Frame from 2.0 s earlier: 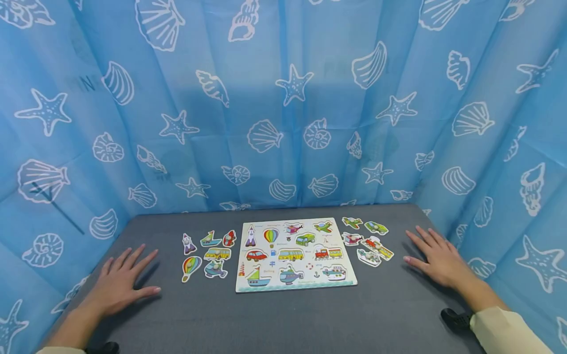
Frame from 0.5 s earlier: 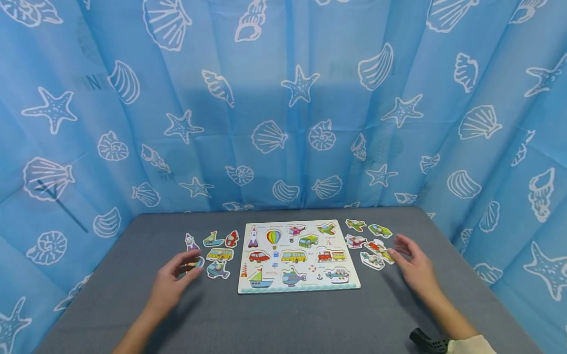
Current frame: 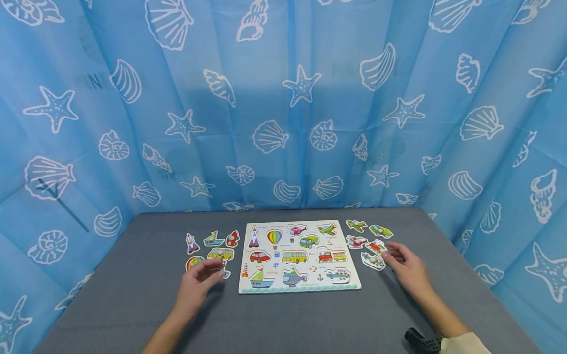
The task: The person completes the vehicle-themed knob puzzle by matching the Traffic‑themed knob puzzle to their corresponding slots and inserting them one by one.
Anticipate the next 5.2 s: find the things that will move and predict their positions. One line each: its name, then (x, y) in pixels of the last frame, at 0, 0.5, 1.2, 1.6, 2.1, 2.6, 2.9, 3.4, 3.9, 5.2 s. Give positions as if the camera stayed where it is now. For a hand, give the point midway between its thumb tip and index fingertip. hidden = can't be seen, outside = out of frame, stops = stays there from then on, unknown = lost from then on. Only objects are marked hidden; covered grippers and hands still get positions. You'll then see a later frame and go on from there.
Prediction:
white ship puzzle piece: (373, 261) (373, 261) (373, 261) (370, 261) (366, 260) (358, 258) (351, 262) (343, 271) (337, 276) (337, 276)
left hand: (228, 267) (246, 270) (252, 278) stops
right hand: (390, 249) (380, 255) (378, 262) (377, 263) (374, 262) (364, 258) (360, 262) (351, 270) (344, 276) (342, 277)

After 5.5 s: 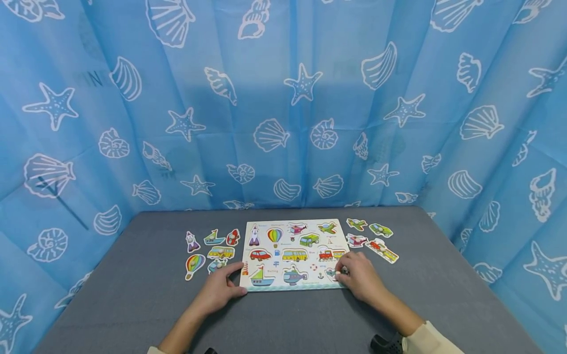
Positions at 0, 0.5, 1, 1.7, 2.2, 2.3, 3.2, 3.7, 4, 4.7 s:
pink helicopter puzzle piece: (357, 241) (357, 241) (357, 241) (357, 241) (355, 240) (355, 239) (336, 225) (317, 225) (307, 226) (297, 229)
right hand: (342, 276) (342, 275) (346, 256) (357, 240) (361, 241) (361, 240) (341, 225) (321, 225) (312, 226) (302, 227)

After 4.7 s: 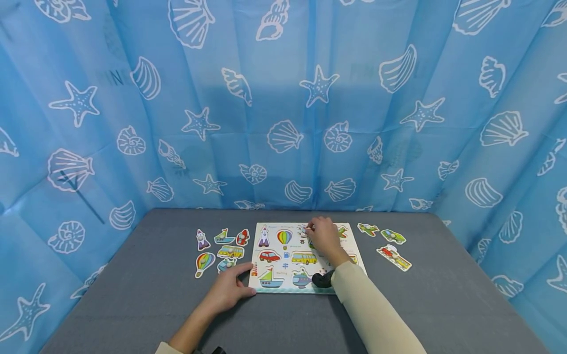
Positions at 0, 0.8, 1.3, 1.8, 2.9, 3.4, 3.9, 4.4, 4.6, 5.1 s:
green airplane puzzle piece: (368, 229) (368, 229) (368, 229) (368, 229) (368, 229) (366, 229) (364, 227) (353, 227) (349, 229) (341, 232)
right hand: (312, 229) (310, 231) (313, 232) (333, 229) (372, 226) (374, 228) (372, 226) (361, 226) (356, 228) (348, 230)

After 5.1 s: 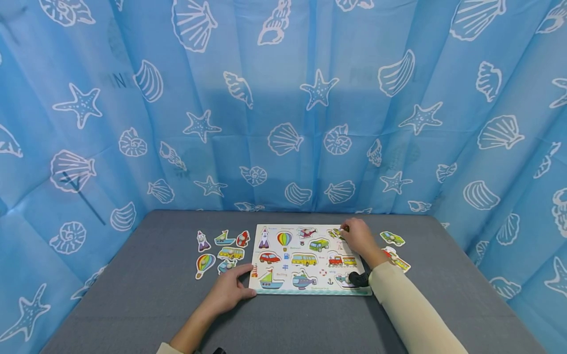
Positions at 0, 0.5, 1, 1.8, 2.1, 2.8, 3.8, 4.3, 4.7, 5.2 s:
green truck puzzle piece: (392, 239) (392, 239) (392, 239) (392, 239) (392, 239) (392, 239) (392, 239) (390, 239) (379, 236) (366, 235)
right hand: (347, 232) (345, 231) (342, 233) (344, 231) (354, 231) (383, 236) (397, 239) (395, 237) (384, 235) (372, 233)

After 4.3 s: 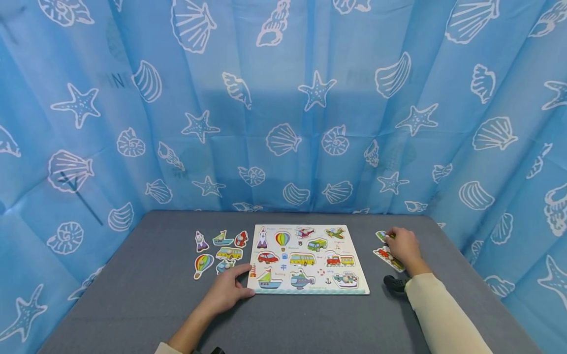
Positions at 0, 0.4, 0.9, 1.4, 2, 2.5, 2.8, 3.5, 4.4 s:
green truck puzzle piece: (387, 238) (377, 235) (364, 234) (353, 234) (337, 237) (326, 240) (322, 241) (317, 244) (316, 244)
right hand: (392, 237) (381, 235) (369, 233) (359, 233) (342, 235) (330, 240) (327, 241) (321, 244) (320, 245)

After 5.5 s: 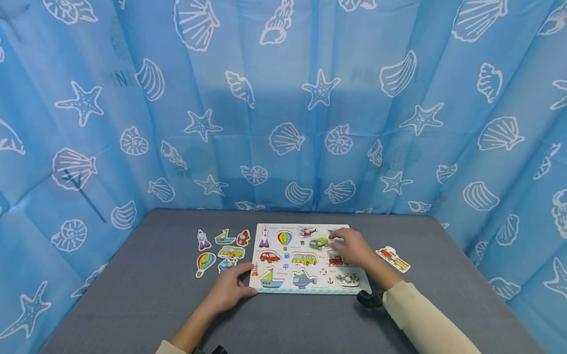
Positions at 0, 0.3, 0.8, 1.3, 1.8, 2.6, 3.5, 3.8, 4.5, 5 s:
red train puzzle piece: (393, 259) (393, 259) (393, 259) (393, 259) (391, 257) (386, 252) (366, 248) (360, 251) (349, 257) (347, 259)
right hand: (335, 242) (349, 244) (371, 250) (388, 256) (399, 260) (393, 255) (372, 249) (367, 251) (356, 256) (354, 258)

